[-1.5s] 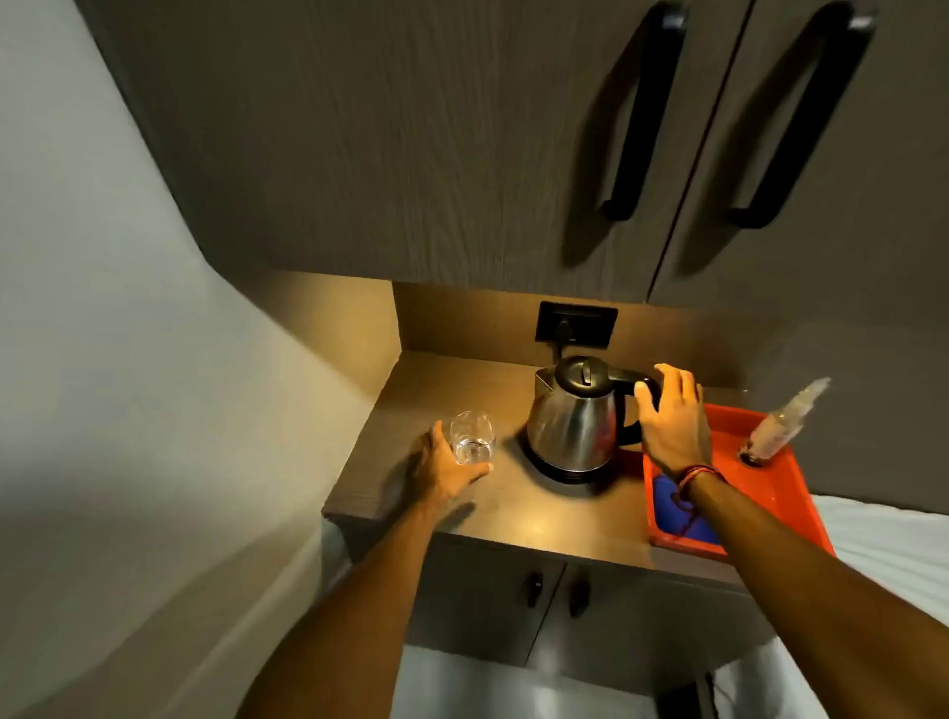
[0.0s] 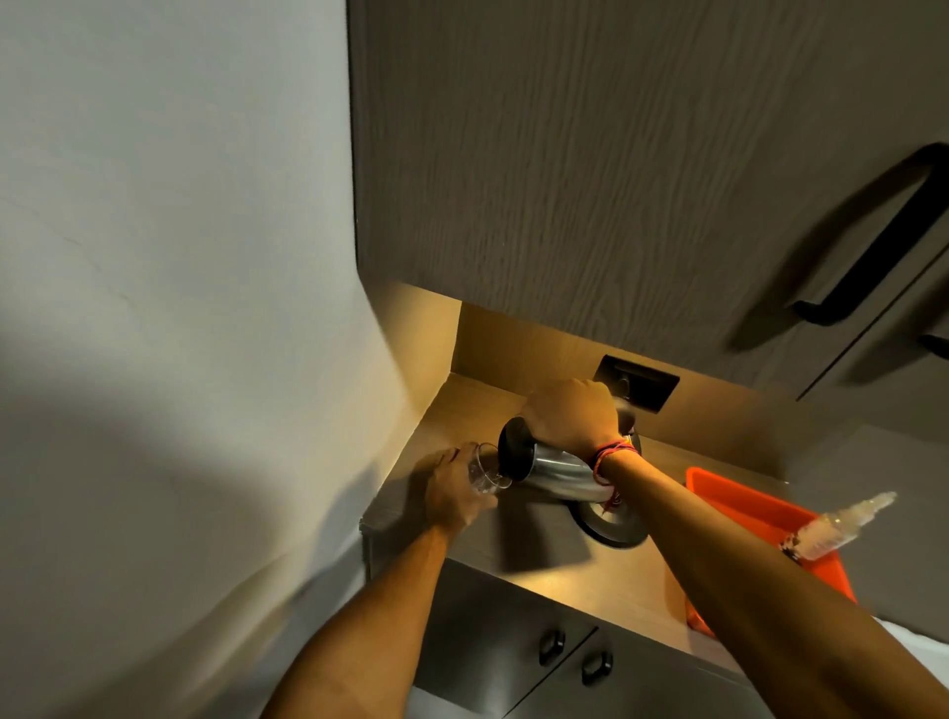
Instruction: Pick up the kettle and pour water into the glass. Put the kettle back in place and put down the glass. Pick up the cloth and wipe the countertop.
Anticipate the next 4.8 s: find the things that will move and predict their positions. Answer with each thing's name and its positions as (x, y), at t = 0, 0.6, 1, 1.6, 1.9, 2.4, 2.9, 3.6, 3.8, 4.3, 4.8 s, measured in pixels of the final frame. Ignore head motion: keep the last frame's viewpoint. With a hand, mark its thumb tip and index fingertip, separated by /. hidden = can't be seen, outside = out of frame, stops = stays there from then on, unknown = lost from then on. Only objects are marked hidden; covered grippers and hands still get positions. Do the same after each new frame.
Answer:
steel electric kettle: (564, 464) (567, 468) (609, 467) (631, 479) (623, 476) stops
clear drinking glass: (489, 468) (494, 471) (514, 455) (522, 464) (525, 457) (520, 466) (520, 466) (520, 466) (521, 463) (498, 449) (433, 441)
blue cloth: (720, 595) (720, 595) (720, 595) (720, 595) (720, 595) (742, 600) (753, 578) (531, 548) (533, 549) (526, 520) (481, 477)
left hand: (498, 498)/(486, 456) (505, 506)/(493, 460) (534, 489)/(507, 442) (542, 492)/(513, 448) (552, 485)/(513, 434) (751, 572)/(747, 558) (767, 546)/(728, 556) (514, 523)/(496, 527) (537, 493)/(492, 446) (520, 470)/(489, 439) (457, 459)/(420, 426)
right hand: (535, 399)/(560, 421) (538, 399)/(567, 426) (640, 397)/(653, 430) (707, 441)/(707, 466) (701, 437)/(694, 465) (754, 566)/(768, 581) (764, 570)/(767, 573) (551, 545)/(568, 514) (524, 550)/(525, 520) (518, 518)/(523, 491) (470, 477)/(467, 454)

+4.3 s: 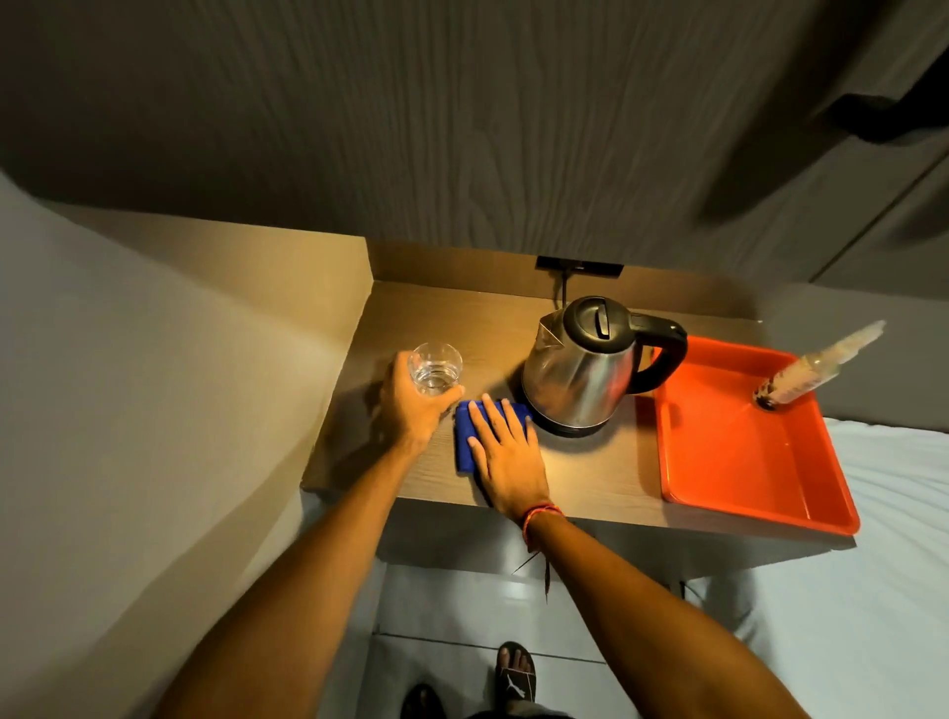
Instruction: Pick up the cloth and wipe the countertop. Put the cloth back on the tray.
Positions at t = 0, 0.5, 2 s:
clear drinking glass: (436, 371) (348, 387) (475, 406)
blue cloth: (486, 434) (429, 398) (605, 448)
left hand: (465, 389)/(423, 362) (384, 401)/(329, 372) (607, 437)/(589, 438)
right hand: (474, 440)/(476, 407) (413, 407)/(406, 380) (617, 431)/(606, 418)

